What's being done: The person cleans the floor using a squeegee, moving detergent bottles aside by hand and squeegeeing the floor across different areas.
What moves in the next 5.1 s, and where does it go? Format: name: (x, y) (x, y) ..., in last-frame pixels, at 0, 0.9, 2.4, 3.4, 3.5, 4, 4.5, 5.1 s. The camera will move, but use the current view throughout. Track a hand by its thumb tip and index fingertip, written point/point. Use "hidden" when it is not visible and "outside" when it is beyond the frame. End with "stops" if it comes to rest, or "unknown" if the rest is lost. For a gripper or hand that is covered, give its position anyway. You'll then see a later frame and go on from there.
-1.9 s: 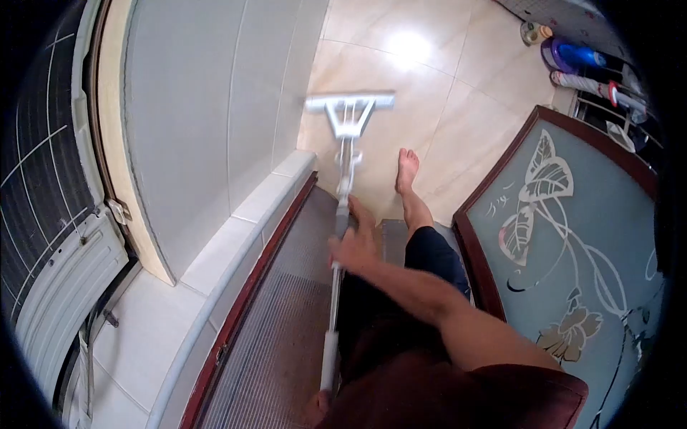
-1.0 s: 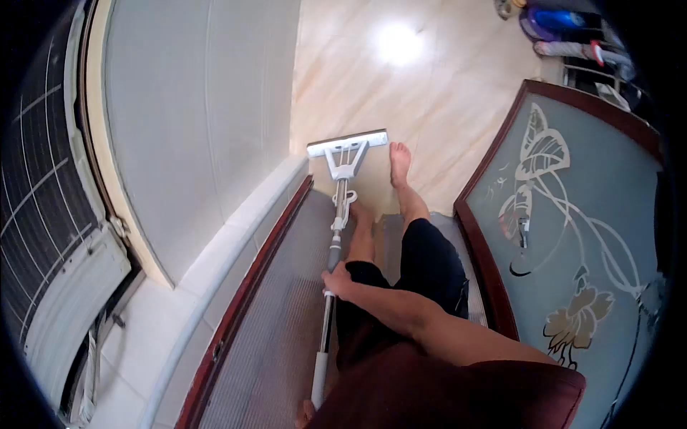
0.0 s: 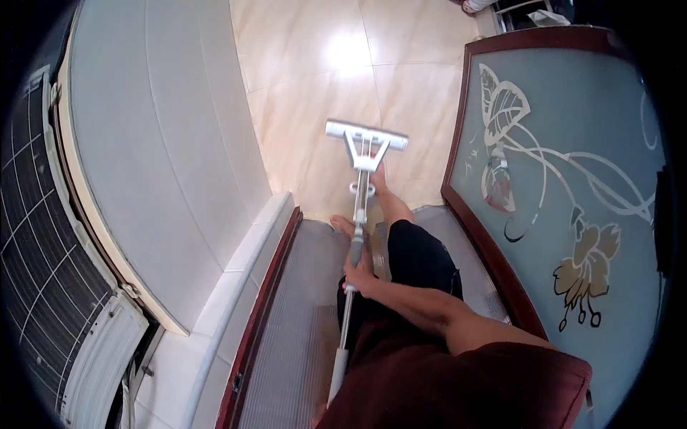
white squeegee mop with metal handle: (359, 227) (372, 255) (428, 256) (348, 344) (327, 356) (366, 320) (370, 369) (375, 386)
left hand: (331, 388)/(338, 394) (327, 388)/(318, 391) (306, 394)/(303, 380) outside outside outside outside outside
right hand: (346, 258)/(352, 247) (351, 272)/(355, 271) (391, 241)/(383, 242) (306, 308)/(303, 304) (299, 312)/(297, 308) (343, 288)/(345, 285) (356, 346)/(362, 337) (364, 364)/(378, 339)

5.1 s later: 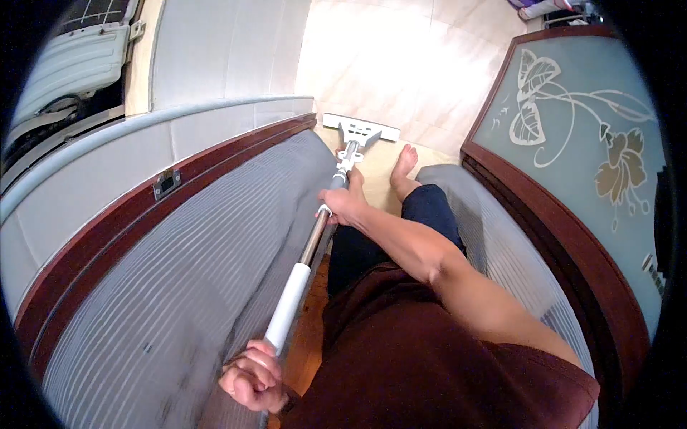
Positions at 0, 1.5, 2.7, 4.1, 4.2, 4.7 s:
white squeegee mop with metal handle: (338, 180) (438, 184) (334, 187) (250, 189) (251, 194) (256, 206)
left hand: (235, 380)/(255, 388) (252, 328)/(244, 325) (145, 378)/(157, 371) (113, 356)/(133, 370) (118, 354)/(136, 369) (149, 353)/(163, 364)
right hand: (320, 197)/(342, 178) (398, 172)/(392, 175) (318, 180)/(317, 182) (263, 194)/(265, 196) (263, 200)/(266, 204) (266, 215)/(272, 217)

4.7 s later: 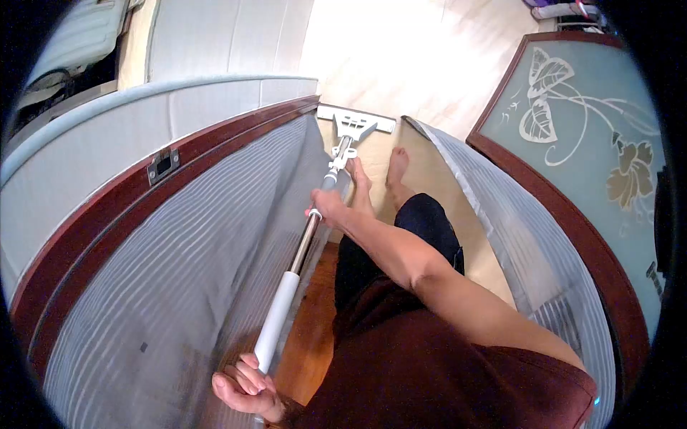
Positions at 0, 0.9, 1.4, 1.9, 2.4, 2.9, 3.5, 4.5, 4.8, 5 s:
white squeegee mop with metal handle: (330, 182) (389, 122) (483, 145) (449, 130) (412, 121) (406, 230) (377, 352) (371, 331) (355, 279) (344, 262)
left hand: (217, 382)/(239, 390) (307, 386)/(318, 386) (387, 331)/(391, 327) (284, 328)/(316, 350) outside outside outside (422, 388)/(417, 375) (431, 325)/(423, 320) (424, 315)/(417, 310)
right hand: (312, 196)/(314, 198) (357, 127)/(353, 132) (435, 132)/(433, 136) (388, 122)/(387, 125) (341, 124)/(340, 130) (350, 225)/(345, 227) (346, 297)/(341, 305) (376, 312)/(379, 312) (358, 267)/(363, 266) (354, 253)/(359, 250)

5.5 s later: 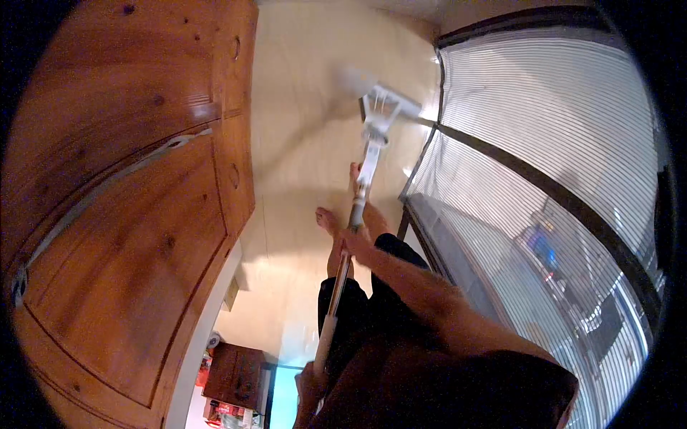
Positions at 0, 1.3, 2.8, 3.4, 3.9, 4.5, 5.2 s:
white squeegee mop with metal handle: (356, 211) (372, 199) (243, 29) (277, 156) (280, 92) (283, 252) (319, 167)
left hand: (330, 366)/(318, 363) (335, 358)/(320, 356) (91, 227)/(108, 226) (253, 334)/(245, 328) (288, 273)/(284, 270) (288, 390)/(281, 391) (297, 335)/(288, 331)
right hand: (339, 224)/(342, 229) (352, 214)/(361, 210) (249, 48)/(253, 55) (277, 175)/(287, 171) (284, 109)/(288, 116) (284, 258)/(286, 265) (313, 177)/(317, 183)

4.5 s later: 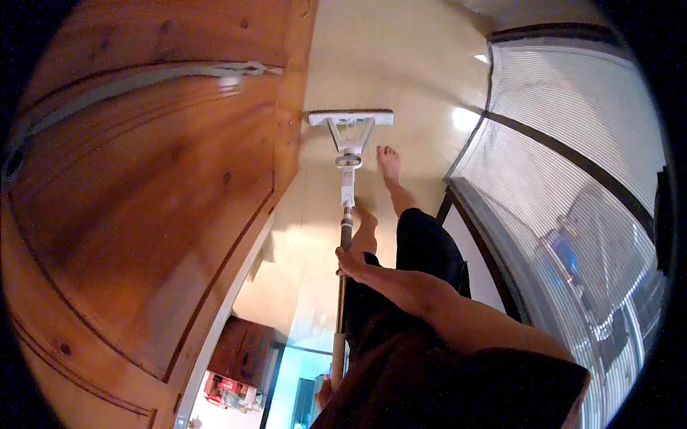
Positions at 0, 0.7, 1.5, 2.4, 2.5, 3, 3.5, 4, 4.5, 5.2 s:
white squeegee mop with metal handle: (347, 225) (393, 138) (445, 68) (377, 118) (378, 135) (358, 281) (450, 196) (396, 273) (465, 212) (395, 288)
left hand: (347, 376)/(336, 377) (366, 314)/(352, 310) (343, 164)/(325, 146) (362, 306)/(346, 297) (377, 317)/(361, 306) (333, 390)/(326, 389) (401, 321)/(392, 316) (363, 372)/(352, 372) (420, 330)/(408, 326) (361, 388)/(352, 388)
right hand: (344, 233)/(345, 241) (379, 150)/(381, 156) (405, 68)/(407, 67) (358, 133)/(361, 138) (364, 154)/(369, 154) (342, 282)/(345, 281) (426, 177)/(423, 187) (379, 272)/(377, 274) (440, 199)/(436, 207) (381, 294)/(378, 293)

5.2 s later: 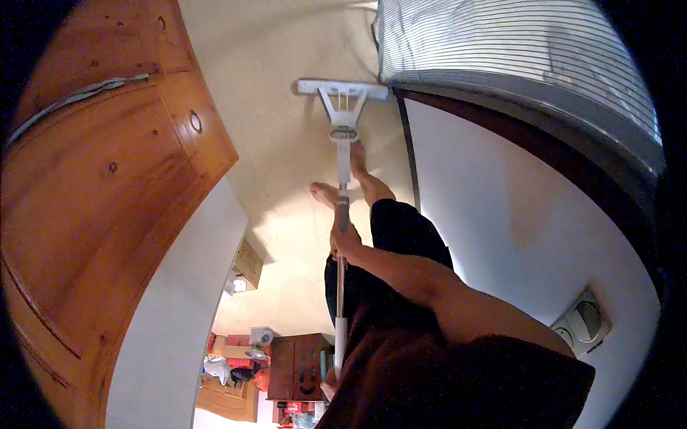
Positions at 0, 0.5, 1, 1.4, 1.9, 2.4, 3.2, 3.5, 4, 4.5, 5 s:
white squeegee mop with metal handle: (342, 209) (334, 197) (337, 253) (336, 208) (351, 236) (331, 258) (301, 272) (250, 195) (258, 248) (264, 241) (296, 317)
left hand: (345, 366)/(339, 369) (345, 340)/(341, 342) (340, 368)/(334, 368) (354, 347)/(346, 349) (349, 364)/(343, 361) (340, 374)/(337, 374) (314, 395)/(325, 397) (301, 335)/(309, 338) (283, 370)/(297, 370) (300, 358)/(302, 351) (314, 395)/(320, 392)
right hand: (334, 227)/(334, 228) (323, 205)/(328, 211) (328, 258)/(332, 263) (330, 220)/(333, 217) (343, 253)/(345, 258) (327, 264)/(331, 270) (302, 282)/(305, 288) (261, 197)/(269, 201) (270, 253)/(276, 254) (280, 232)/(285, 236) (303, 313)/(308, 314)

